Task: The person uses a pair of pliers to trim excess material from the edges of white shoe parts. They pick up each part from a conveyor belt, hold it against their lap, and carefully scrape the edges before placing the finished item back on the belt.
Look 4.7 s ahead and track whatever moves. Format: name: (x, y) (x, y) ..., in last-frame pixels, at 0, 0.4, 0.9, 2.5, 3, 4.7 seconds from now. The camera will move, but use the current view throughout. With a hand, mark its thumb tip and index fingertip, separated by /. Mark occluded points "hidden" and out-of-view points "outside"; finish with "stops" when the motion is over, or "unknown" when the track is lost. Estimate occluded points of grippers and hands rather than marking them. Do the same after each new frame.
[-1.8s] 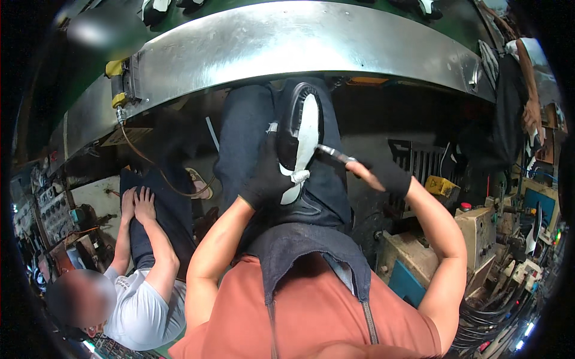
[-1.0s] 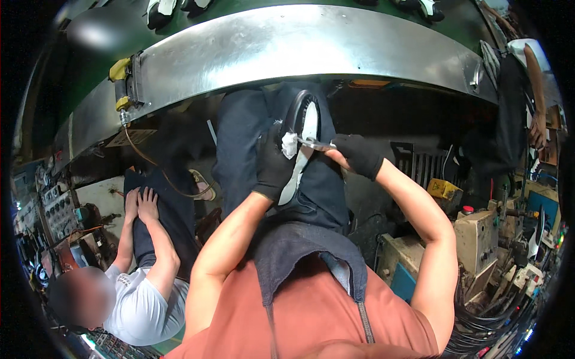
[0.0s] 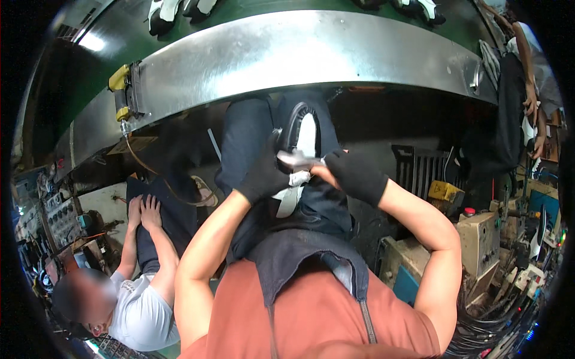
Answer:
metal pliers: (305, 162) (325, 162) (345, 166) (302, 177) (295, 197) (304, 222)
black and white shoe: (298, 154) (297, 156) (288, 17) (332, 2) stops
black and white shoe: (199, 7) (199, 7) (199, 7) (276, 177) (269, 165) (270, 182)
left hand: (305, 176)/(285, 134) (308, 183)/(287, 137) (301, 18)/outside (251, 126)/(284, 123) (251, 127)/(281, 129) (268, 203)/(284, 171)
right hand: (319, 180)/(332, 167) (324, 169)/(332, 171) (348, 170)/(332, 186) (311, 177)/(292, 184) (313, 173)/(285, 187) (299, 224)/(293, 208)

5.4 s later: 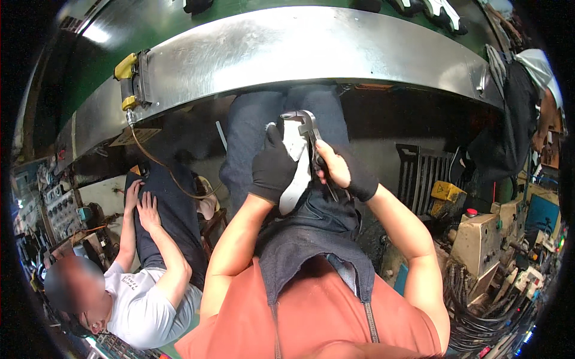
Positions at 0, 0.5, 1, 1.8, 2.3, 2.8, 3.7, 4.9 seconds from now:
metal pliers: (314, 151) (324, 148) (320, 176) (312, 185) (319, 175) (311, 196) (305, 218) (302, 174)
black and white shoe: (295, 162) (298, 164) (301, 162) (301, 160) (302, 161) (300, 157) (304, 155) (296, 137)
left hand: (292, 143)/(272, 125) (279, 182)/(275, 151) (283, 191)/(283, 163) (293, 174)/(285, 148) (306, 188)/(283, 150) (308, 202)/(284, 174) (309, 196)/(294, 166) (304, 182)/(275, 152)
right hand: (317, 143)/(313, 165) (332, 145)/(313, 159) (327, 186)/(330, 200) (316, 192)/(318, 194) (326, 183)/(333, 183) (319, 206)/(332, 200) (317, 222)/(326, 206) (315, 181)/(327, 180)

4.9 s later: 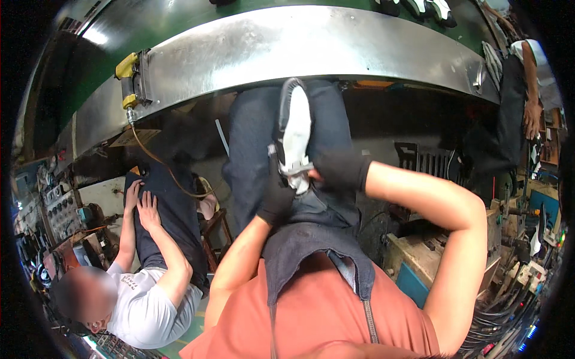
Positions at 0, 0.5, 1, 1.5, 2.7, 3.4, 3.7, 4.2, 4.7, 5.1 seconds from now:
metal pliers: (301, 169) (299, 160) (312, 139) (324, 145) (350, 163) (322, 141) (338, 148) (311, 177) (306, 158) (295, 153)
black and white shoe: (294, 135) (288, 132) (289, 132) (297, 135) (294, 141) outside stops
black and white shoe: (222, 2) (222, 2) (222, 2) (222, 2) (222, 2) outside (241, 88) (284, 147) (286, 151) (285, 146)
left hand: (303, 177)/(274, 148) (288, 160)/(270, 142) (259, 122)/(291, 123) (293, 133)/(282, 118) (301, 147)/(283, 117) outside (190, 92)/(180, 73) (268, 102)/(289, 109) (272, 119)/(298, 118) (265, 106)/(296, 113)
right hand: (314, 175)/(326, 174) (322, 166)/(334, 159) (320, 148)/(331, 159) (343, 156)/(355, 148) (354, 173)/(343, 172) (327, 141)/(319, 158) (346, 147)/(331, 174) (323, 173)/(306, 187) (313, 166)/(316, 190) (303, 165)/(296, 173)

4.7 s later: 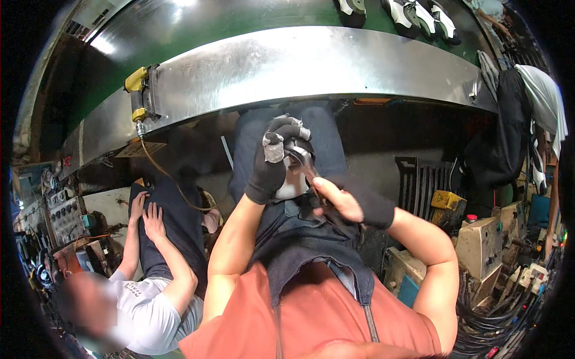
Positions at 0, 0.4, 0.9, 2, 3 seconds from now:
metal pliers: (310, 173) (300, 169) (305, 232) (314, 167) (320, 181)
black and white shoe: (292, 166) (292, 158) (290, 188) (294, 173) (292, 170)
left hand: (280, 136)/(303, 136) (273, 124)/(301, 130) (265, 180)/(278, 165) (279, 198)/(277, 173) (291, 164)/(272, 148)
right hand: (316, 181)/(319, 204) (307, 180)/(301, 188) (298, 229)/(292, 212) (317, 161)/(309, 174) (324, 188)/(319, 195)

